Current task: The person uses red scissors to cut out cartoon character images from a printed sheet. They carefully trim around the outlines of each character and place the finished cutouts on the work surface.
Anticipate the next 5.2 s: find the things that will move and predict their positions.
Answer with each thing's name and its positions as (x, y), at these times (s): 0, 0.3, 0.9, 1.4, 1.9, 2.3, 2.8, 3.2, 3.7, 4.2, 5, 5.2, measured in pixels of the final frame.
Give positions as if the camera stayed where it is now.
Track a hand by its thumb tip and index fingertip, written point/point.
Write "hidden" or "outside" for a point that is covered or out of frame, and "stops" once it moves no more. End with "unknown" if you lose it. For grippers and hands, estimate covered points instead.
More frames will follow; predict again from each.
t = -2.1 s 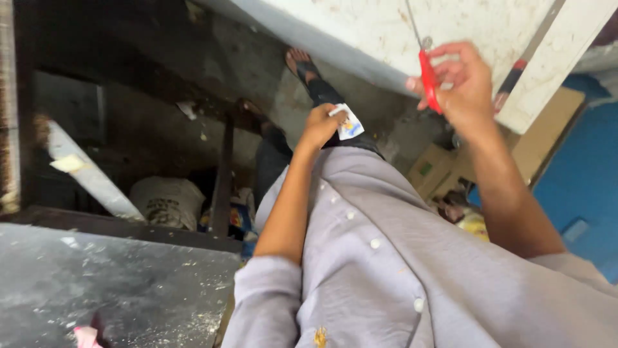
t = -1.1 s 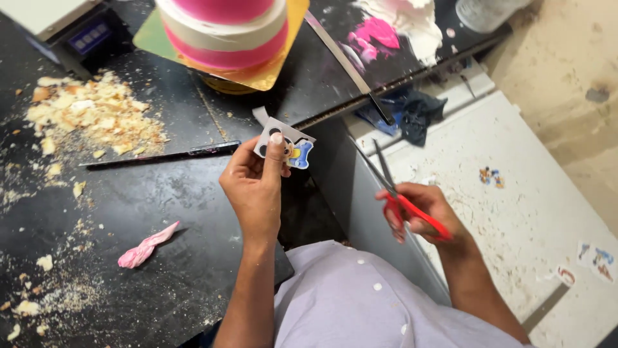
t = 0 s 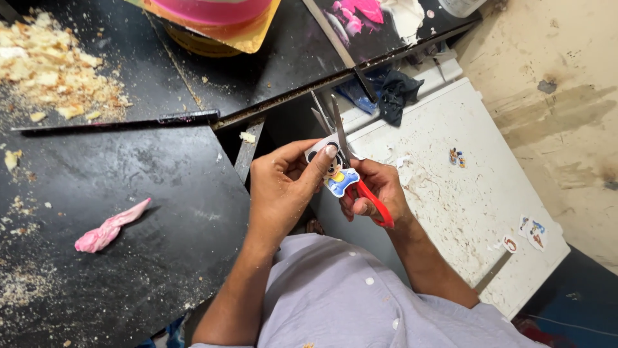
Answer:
red-handled scissors: (352, 174) (346, 169) (340, 167) (331, 158) (338, 160) (336, 159) (336, 157) (327, 157) (312, 159) (309, 166) (320, 158) (317, 157)
baby Mickey Mouse paper cutout: (332, 167) (325, 167) (311, 159) (314, 145) (315, 149) (314, 148) (315, 149) (301, 150) (281, 151) (267, 158) (286, 138) (282, 143)
left hand: (331, 149)/(330, 141) (324, 151)/(323, 142) (315, 138)/(316, 139) (325, 137)/(321, 141) (329, 142)/(327, 146) (327, 140)/(325, 147) (329, 140)/(327, 146) (315, 140)/(312, 147) (292, 144)/(294, 150) (279, 156)/(278, 154) (300, 137)/(305, 144) (299, 138)/(304, 148)
right hand: (362, 207)/(336, 175) (358, 208)/(336, 182) (355, 209)/(328, 171) (345, 197)/(322, 158) (349, 198)/(324, 165) (347, 196)/(324, 162) (351, 193)/(325, 169) (345, 190)/(317, 169) (326, 194)/(304, 171) (326, 203)/(304, 176) (335, 198)/(314, 169) (337, 194)/(308, 168)

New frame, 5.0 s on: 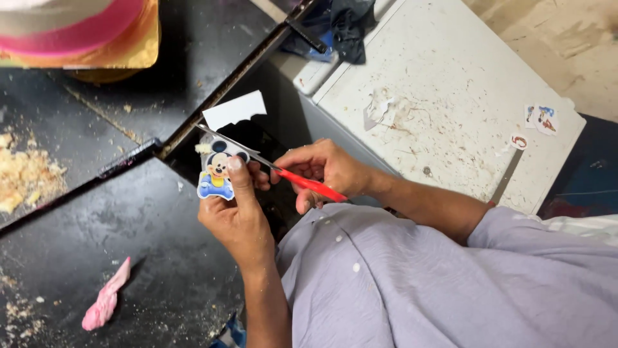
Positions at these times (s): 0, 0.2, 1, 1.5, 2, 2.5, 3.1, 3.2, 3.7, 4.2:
red-handled scissors: (275, 168) (271, 169) (257, 170) (254, 176) (250, 180) (269, 166) (326, 149) (333, 147) (341, 142) (326, 146)
baby Mickey Mouse paper cutout: (221, 168) (220, 174) (193, 181) (194, 175) (166, 181) (229, 157) (304, 133) (301, 118) (311, 108) (291, 115)
left hand: (235, 161)/(247, 164) (236, 162)/(249, 168) (204, 179)/(222, 178) (210, 176)/(218, 173) (189, 195)/(122, 197) (232, 165)/(223, 164) (299, 137)/(287, 133) (308, 135)/(276, 113) (322, 125)/(284, 93) (303, 134)/(260, 103)
right hand: (303, 210)/(276, 178) (302, 208)/(269, 180) (287, 212)/(259, 179) (284, 217)/(258, 182) (280, 220)/(254, 187) (294, 195)/(270, 174) (348, 172)/(317, 162) (355, 171)/(322, 160) (369, 171)/(326, 156) (361, 174)/(313, 158)

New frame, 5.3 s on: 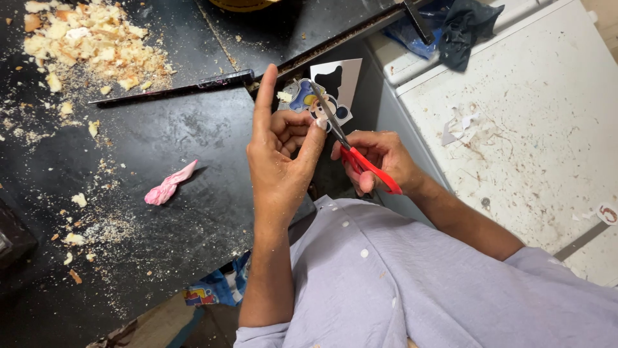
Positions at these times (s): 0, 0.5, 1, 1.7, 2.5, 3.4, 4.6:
red-handled scissors: (347, 147) (338, 147) (336, 145) (338, 150) (333, 152) (372, 145) (595, 104)
baby Mickey Mouse paper cutout: (317, 103) (311, 100) (311, 108) (312, 121) (313, 127) (337, 122) (324, 116)
left hand: (319, 123)/(269, 72) (312, 118)/(288, 82) (318, 124)/(291, 94) (312, 127)/(301, 128) (316, 129)/(306, 134) (342, 116)/(336, 104) (323, 112)/(318, 107)
right hand: (367, 184)/(337, 158) (361, 183)/(332, 155) (366, 178)/(331, 152) (382, 175)/(332, 151) (365, 186)/(333, 150) (375, 190)/(353, 150) (576, 92)/(577, 109)

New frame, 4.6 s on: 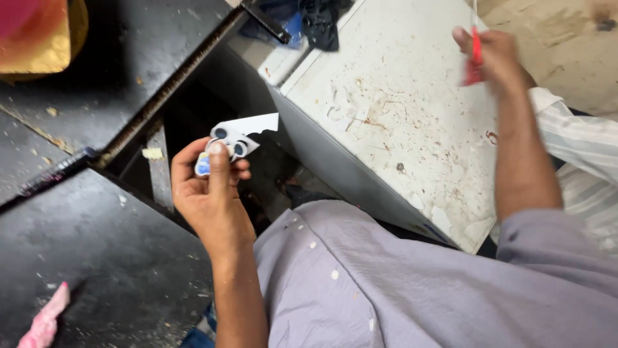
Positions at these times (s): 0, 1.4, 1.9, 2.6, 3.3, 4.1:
red-handled scissors: (475, 43) (326, 94) (398, 88) (405, 58) (405, 58) hidden
baby Mickey Mouse paper cutout: (222, 150) (244, 167) (299, 133) (373, 93) (354, 95) (206, 175)
cartoon paper piece with number 4: (522, 99) (522, 99) (522, 99) (531, 89) (464, 130) (374, 91)
left hand: (217, 148)/(211, 141) (243, 161)/(237, 152) (300, 126)/(294, 121) (377, 89)/(372, 88) (356, 88)/(353, 86) (205, 175)/(185, 167)
right hand: (457, 35)/(463, 49) (334, 131)/(335, 104) (400, 104)/(406, 107) (525, 81)/(537, 86) (452, 142)/(475, 114) (380, 88)/(391, 64)

